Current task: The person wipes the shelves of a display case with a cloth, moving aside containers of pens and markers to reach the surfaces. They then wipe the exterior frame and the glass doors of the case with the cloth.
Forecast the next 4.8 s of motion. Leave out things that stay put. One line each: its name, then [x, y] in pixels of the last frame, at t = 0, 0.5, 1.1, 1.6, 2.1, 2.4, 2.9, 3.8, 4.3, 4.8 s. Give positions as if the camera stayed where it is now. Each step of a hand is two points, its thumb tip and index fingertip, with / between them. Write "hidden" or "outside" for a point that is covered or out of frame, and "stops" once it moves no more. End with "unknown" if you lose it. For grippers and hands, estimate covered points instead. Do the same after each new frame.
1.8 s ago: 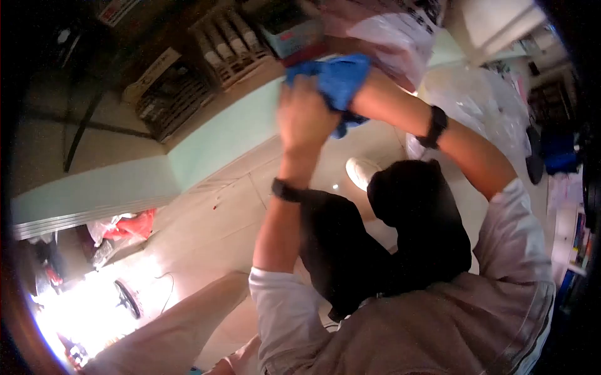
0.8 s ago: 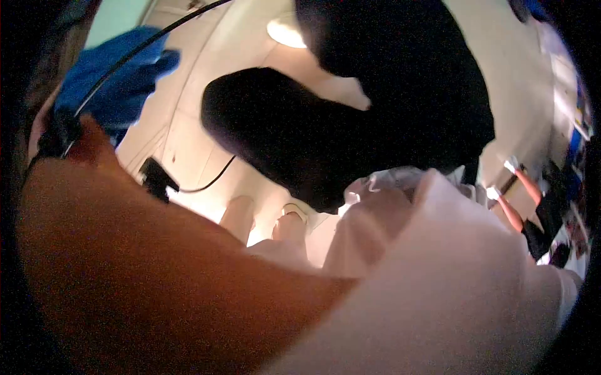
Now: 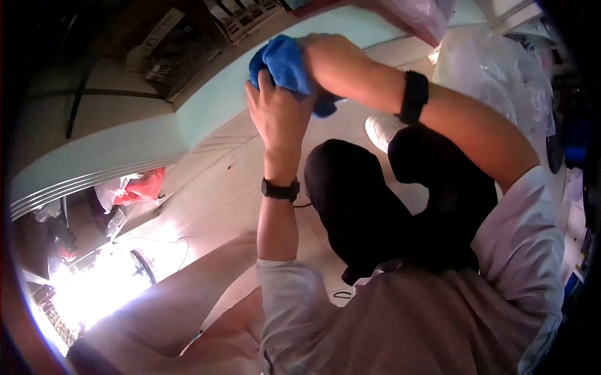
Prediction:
blue cleaning cloth: [285, 66] [235, 96] [331, 27] [334, 55] outside outside [84, 118] hidden hidden hidden
left hand: [314, 86]/[282, 65] [237, 112]/[215, 106] [337, 55]/[316, 38] [327, 89]/[311, 60] outside unknown
right hand: [311, 71]/[311, 65] [259, 107]/[255, 95] [361, 41]/[355, 32] [360, 68]/[358, 63] unknown

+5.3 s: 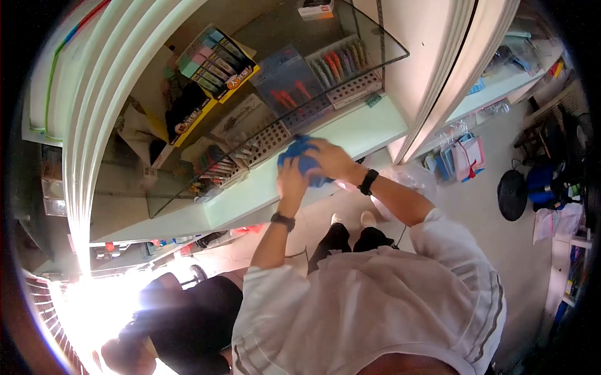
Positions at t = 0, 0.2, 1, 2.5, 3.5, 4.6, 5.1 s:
blue cleaning cloth: [300, 159] [334, 142] [269, 203] [220, 170] [457, 44] [401, 138] [369, 140]
left hand: [307, 174]/[298, 157] [333, 154]/[331, 136] [274, 212]/[267, 200] [233, 173]/[213, 155] [461, 61]/[459, 21] [395, 151]/[405, 125] [369, 156]/[365, 129]
right hand: [310, 172]/[307, 153] [340, 153]/[343, 136] [284, 207]/[269, 195] [243, 174]/[222, 159] [463, 71]/[478, 37] [411, 153]/[411, 130] [380, 146]/[373, 128]

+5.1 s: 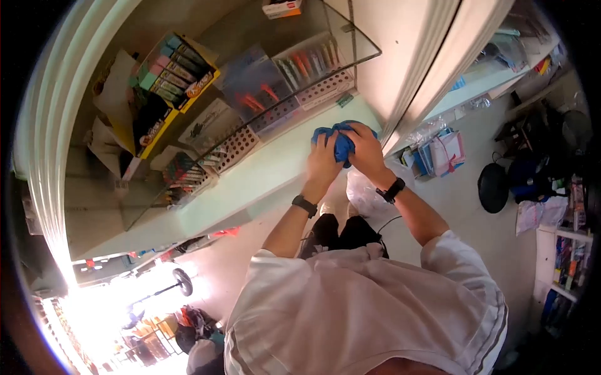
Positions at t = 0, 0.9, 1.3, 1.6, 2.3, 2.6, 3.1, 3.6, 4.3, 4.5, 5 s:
blue cleaning cloth: [340, 142] [258, 194] [201, 226] [200, 218] [218, 215] [200, 223] [225, 209] [228, 203] [292, 175] [274, 182] [306, 169]
left hand: [341, 159]/[335, 131] [263, 208]/[254, 188] [207, 229]/[197, 221] [202, 220]/[191, 212] [225, 228]/[213, 211] [202, 227]/[192, 219] [227, 218]/[219, 206] [230, 204]/[220, 197] [291, 187]/[283, 170] [279, 191]/[267, 178] [298, 166]/[297, 152]
right hand: [351, 149]/[343, 131] [271, 197]/[259, 186] [211, 226]/[200, 218] [203, 215]/[194, 209] [229, 221]/[215, 210] [207, 222]/[196, 215] [234, 217]/[223, 206] [234, 205]/[225, 194] [298, 183]/[289, 168] [284, 184]/[274, 173] [308, 195]/[319, 156]

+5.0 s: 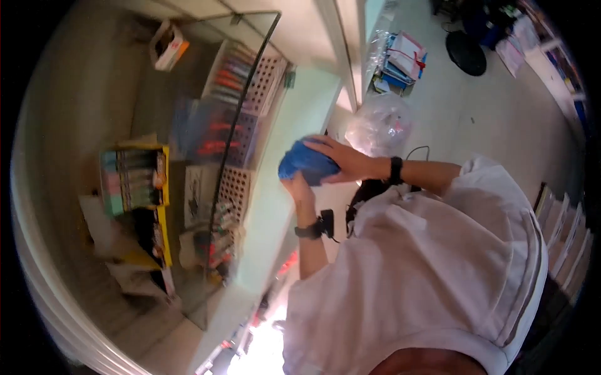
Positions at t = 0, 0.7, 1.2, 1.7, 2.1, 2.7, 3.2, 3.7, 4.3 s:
blue cleaning cloth: [306, 162] [396, 118] [429, 28] outside outside outside outside outside outside
left hand: [298, 166]/[287, 155] [396, 137]/[379, 116] [434, 43]/[418, 24] outside outside outside outside outside outside
right hand: [324, 182]/[306, 143] [399, 121]/[406, 87] [438, 30]/[425, 16] outside outside outside outside outside outside

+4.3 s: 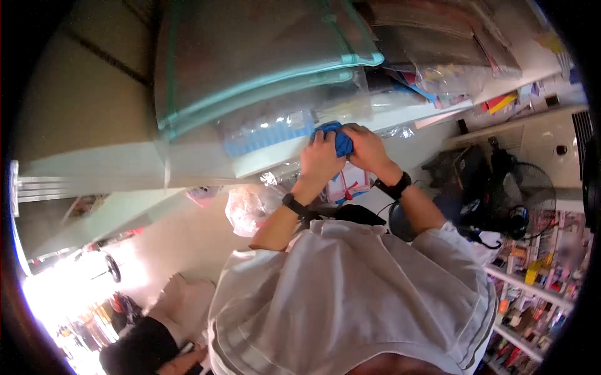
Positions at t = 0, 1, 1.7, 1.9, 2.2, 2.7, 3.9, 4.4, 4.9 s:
blue cleaning cloth: [335, 139] [387, 126] [441, 123] [449, 140] [501, 127] [547, 86] [508, 103] [481, 113] [451, 120]
left hand: [340, 154]/[333, 133] [391, 141]/[385, 124] [442, 134]/[442, 121] [444, 149]/[446, 132] [490, 138]/[501, 118] [538, 94]/[551, 93] [502, 113]/[513, 105] [478, 123]/[485, 113] [448, 134]/[456, 121]
right hand: [348, 149]/[342, 132] [391, 142]/[392, 122] [443, 135]/[445, 120] [454, 148]/[455, 131] [503, 140]/[511, 123] [542, 94]/[551, 93] [506, 108]/[513, 103] [477, 122]/[482, 113] [451, 131]/[456, 120]

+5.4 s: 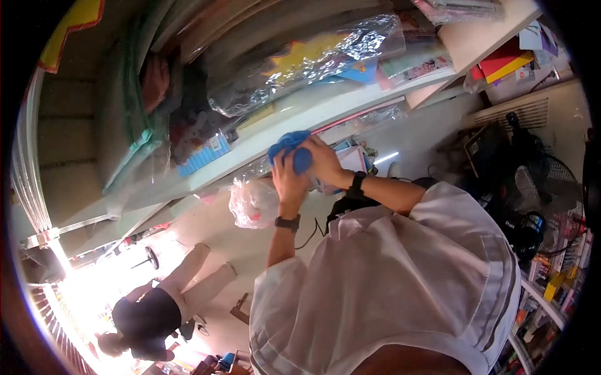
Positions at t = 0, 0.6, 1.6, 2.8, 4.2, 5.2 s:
blue cleaning cloth: [292, 151] [333, 128] [269, 133] [269, 134] [200, 168] [127, 228]
left hand: [302, 166]/[298, 148] [338, 152]/[333, 126] [279, 146]/[265, 131] [275, 146]/[263, 130] [201, 180]/[193, 163] [139, 222]/[121, 226]
right hand: [306, 158]/[303, 145] [348, 144]/[340, 122] [284, 137]/[271, 122] [282, 135]/[272, 122] [207, 173]/[197, 161] [139, 229]/[118, 235]

